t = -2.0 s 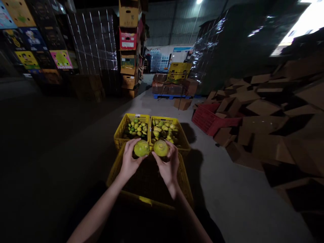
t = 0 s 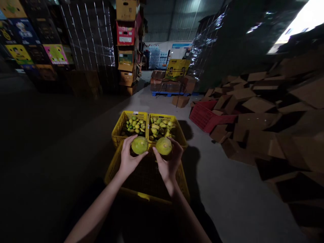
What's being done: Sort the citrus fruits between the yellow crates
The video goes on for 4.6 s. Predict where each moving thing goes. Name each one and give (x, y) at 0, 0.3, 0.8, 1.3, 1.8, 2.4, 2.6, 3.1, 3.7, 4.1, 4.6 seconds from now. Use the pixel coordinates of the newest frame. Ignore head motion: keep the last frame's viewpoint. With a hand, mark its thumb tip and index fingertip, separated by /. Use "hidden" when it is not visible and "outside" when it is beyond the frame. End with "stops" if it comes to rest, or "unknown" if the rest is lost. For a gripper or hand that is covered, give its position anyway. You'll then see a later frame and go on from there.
green citrus fruit: (140, 145) (139, 146) (138, 147) (131, 151) (140, 154) (155, 150) (158, 149) (159, 150) (153, 154) (155, 152) (159, 147)
yellow citrus fruit: (164, 146) (155, 153) (156, 153) (156, 152) (149, 144) (136, 144) (138, 146) (139, 149) (135, 149) (141, 147) (142, 146)
left hand: (146, 151)/(137, 136) (134, 139)/(143, 146) (132, 139)/(143, 146) (129, 142)/(135, 142) (134, 145)/(137, 144) (145, 149)/(138, 137) (147, 153)/(137, 139) (135, 139)/(141, 141) (133, 140)/(142, 147) (140, 142)/(142, 142) (148, 153)/(141, 140)
right hand: (155, 148)/(170, 141) (157, 142)/(151, 149) (160, 143)/(152, 148) (159, 143)/(157, 144) (134, 163)/(142, 144) (152, 152)/(158, 142) (155, 151)/(161, 142) (150, 153)/(162, 142) (156, 145)/(150, 148) (157, 145)/(152, 146) (151, 151)/(161, 140)

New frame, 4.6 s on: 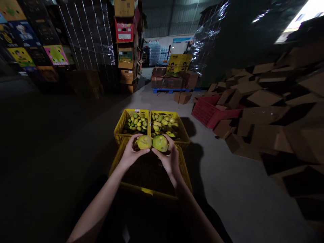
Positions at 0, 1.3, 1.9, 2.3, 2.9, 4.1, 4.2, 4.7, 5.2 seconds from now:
green citrus fruit: (160, 143) (160, 139) (154, 152) (152, 152) (150, 148) (154, 149) stops
yellow citrus fruit: (144, 142) (130, 141) (132, 152) (129, 154) (124, 146) (135, 143) stops
left hand: (150, 150)/(143, 136) (125, 132)/(134, 133) (132, 140)/(139, 145) (129, 140)/(134, 145) (120, 137)/(128, 137) (130, 139)/(139, 141) stops
right hand: (153, 147)/(163, 136) (167, 139)/(162, 138) (160, 139)/(153, 143) (156, 140)/(150, 145) (154, 141)/(150, 140) (157, 143)/(152, 144) stops

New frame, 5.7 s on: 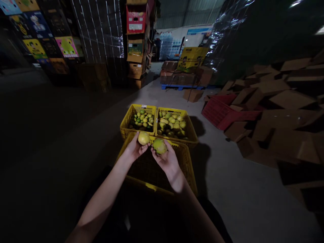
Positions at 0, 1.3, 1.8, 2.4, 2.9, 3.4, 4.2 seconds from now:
green citrus fruit: (160, 146) hidden hidden (146, 180) (158, 137) (160, 136) (161, 134)
yellow citrus fruit: (144, 138) (136, 133) (136, 133) (136, 132) (140, 135) (141, 134) (143, 132)
left hand: (140, 132)/(147, 137) (144, 137)/(135, 128) (144, 137)/(135, 128) (143, 138)/(134, 128) (147, 141)/(139, 131) (148, 139)/(140, 127) (147, 137)/(142, 123)

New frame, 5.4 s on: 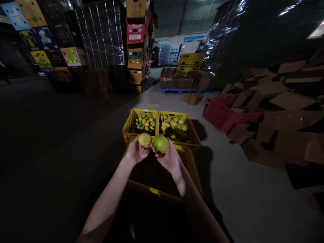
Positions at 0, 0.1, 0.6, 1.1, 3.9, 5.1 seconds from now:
green citrus fruit: (161, 144) (160, 144) (160, 144) (161, 140) (140, 143) (142, 143)
yellow citrus fruit: (145, 140) (145, 140) (144, 139) (140, 136) (156, 146) (160, 150)
left hand: (141, 135)/(150, 140) (141, 135)/(149, 141) (139, 134)/(150, 141) (147, 143)/(137, 131) (132, 134)/(139, 134) (138, 137)/(143, 137)
right hand: (166, 138)/(155, 141) (165, 138)/(155, 141) (164, 137)/(154, 142) (156, 144)/(169, 135) (148, 150)/(157, 138) (163, 141)/(160, 144)

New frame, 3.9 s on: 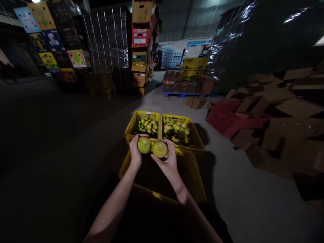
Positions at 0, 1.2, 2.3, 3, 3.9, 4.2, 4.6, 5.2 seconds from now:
green citrus fruit: (144, 145) (145, 145) (141, 142) (145, 141) (148, 142) (147, 142) (145, 141) (146, 139)
yellow citrus fruit: (160, 149) (164, 154) (165, 151) (162, 149) (161, 151) (161, 150) (164, 147) (165, 144)
left hand: (136, 136)/(143, 136) (141, 139)/(146, 139) (141, 139)/(149, 138) (139, 137)/(151, 139) (144, 136)/(151, 138) (143, 136)/(151, 138) (148, 137)/(147, 137) (154, 147)/(142, 132)
right hand: (152, 153)/(161, 141) (167, 145)/(163, 147) (167, 142)/(162, 143) (166, 145)/(158, 144) (160, 146)/(160, 144) (162, 146)/(160, 144) (160, 147)/(162, 143) (159, 149)/(168, 137)

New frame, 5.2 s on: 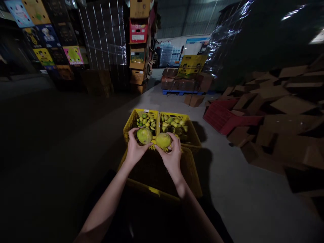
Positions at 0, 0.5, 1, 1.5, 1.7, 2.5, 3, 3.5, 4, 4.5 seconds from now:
green citrus fruit: (144, 136) (143, 132) (136, 135) (144, 136) (142, 138) (141, 140) (145, 138) stops
yellow citrus fruit: (163, 140) (162, 140) (162, 141) (163, 138) (160, 143) (163, 149) (164, 148) (164, 149) (163, 150) (166, 145)
left hand: (152, 144)/(140, 129) (141, 137)/(139, 130) (132, 130)/(143, 131) (139, 132)/(146, 129) (138, 132)/(148, 133) (139, 136)/(149, 135) (140, 133)/(148, 134) (140, 133)/(150, 135) (141, 133)/(152, 135) (154, 144)/(150, 133)
right hand: (156, 146)/(166, 134) (155, 147)/(165, 138) (161, 144)/(164, 136) (167, 142)/(167, 136) (164, 143)/(159, 140) (166, 141)/(161, 143) (167, 141)/(164, 142) (168, 141)/(164, 142) (165, 143)/(163, 144) (160, 147)/(165, 141)

